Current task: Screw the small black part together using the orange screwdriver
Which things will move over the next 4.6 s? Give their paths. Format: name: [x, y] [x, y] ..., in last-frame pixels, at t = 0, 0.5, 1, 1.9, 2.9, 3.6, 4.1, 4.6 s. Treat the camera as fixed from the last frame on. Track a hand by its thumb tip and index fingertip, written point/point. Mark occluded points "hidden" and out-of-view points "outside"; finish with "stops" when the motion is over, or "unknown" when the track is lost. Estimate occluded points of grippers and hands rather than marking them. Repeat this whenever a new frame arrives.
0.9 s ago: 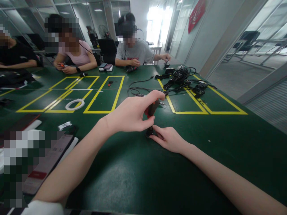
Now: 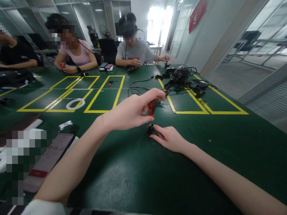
left hand: [150, 117]/[164, 102] [150, 116]/[162, 104] [155, 119]/[164, 103] [162, 117]/[161, 93] [154, 115]/[165, 93] [160, 112]/[157, 99] [157, 119]/[160, 109] [157, 106]/[156, 94]

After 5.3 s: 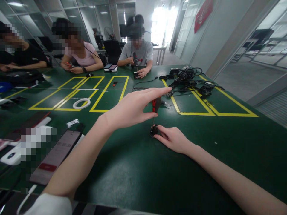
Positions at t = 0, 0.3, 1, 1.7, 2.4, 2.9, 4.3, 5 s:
orange and black screwdriver: [156, 107] [156, 107] [158, 110] [157, 108] [161, 111] [157, 109] [159, 110] [157, 109]
left hand: [154, 113]/[174, 92] [161, 115]/[170, 94] [155, 116]/[171, 100] [163, 118]/[168, 94] [165, 113]/[176, 100] [155, 113]/[166, 99] [165, 118]/[181, 100] [157, 114]/[170, 98]

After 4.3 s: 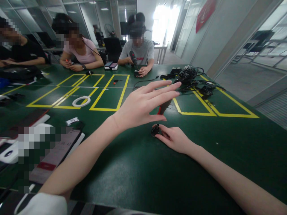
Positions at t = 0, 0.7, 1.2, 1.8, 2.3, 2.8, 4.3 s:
left hand: [167, 117]/[186, 99] [160, 113]/[174, 97] [169, 118]/[172, 96] [158, 116]/[170, 94] [167, 117]/[169, 94] [167, 115]/[163, 98] [159, 117]/[171, 103]

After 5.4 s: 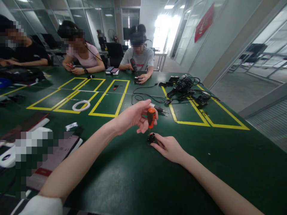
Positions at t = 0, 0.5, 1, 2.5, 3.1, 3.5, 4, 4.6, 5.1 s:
left hand: [155, 103]/[156, 119] [165, 119]/[162, 123] [162, 111]/[161, 115] [156, 106]/[158, 114] [158, 109]/[154, 114] [156, 104]/[154, 118] [157, 103]/[154, 119] [158, 105]/[156, 119] [158, 111]/[154, 111]

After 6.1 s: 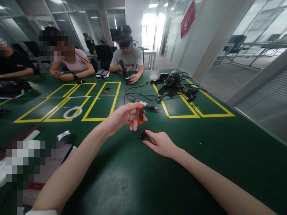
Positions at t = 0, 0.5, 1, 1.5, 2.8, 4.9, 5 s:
left hand: [142, 103]/[144, 115] [142, 103]/[144, 115] [140, 100]/[144, 116] [145, 106]/[145, 116] [149, 116]/[145, 117] [140, 123]/[151, 101] unknown

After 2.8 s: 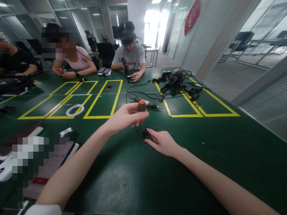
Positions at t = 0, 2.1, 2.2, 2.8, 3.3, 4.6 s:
left hand: [152, 114]/[147, 115] [141, 122]/[153, 99] unknown

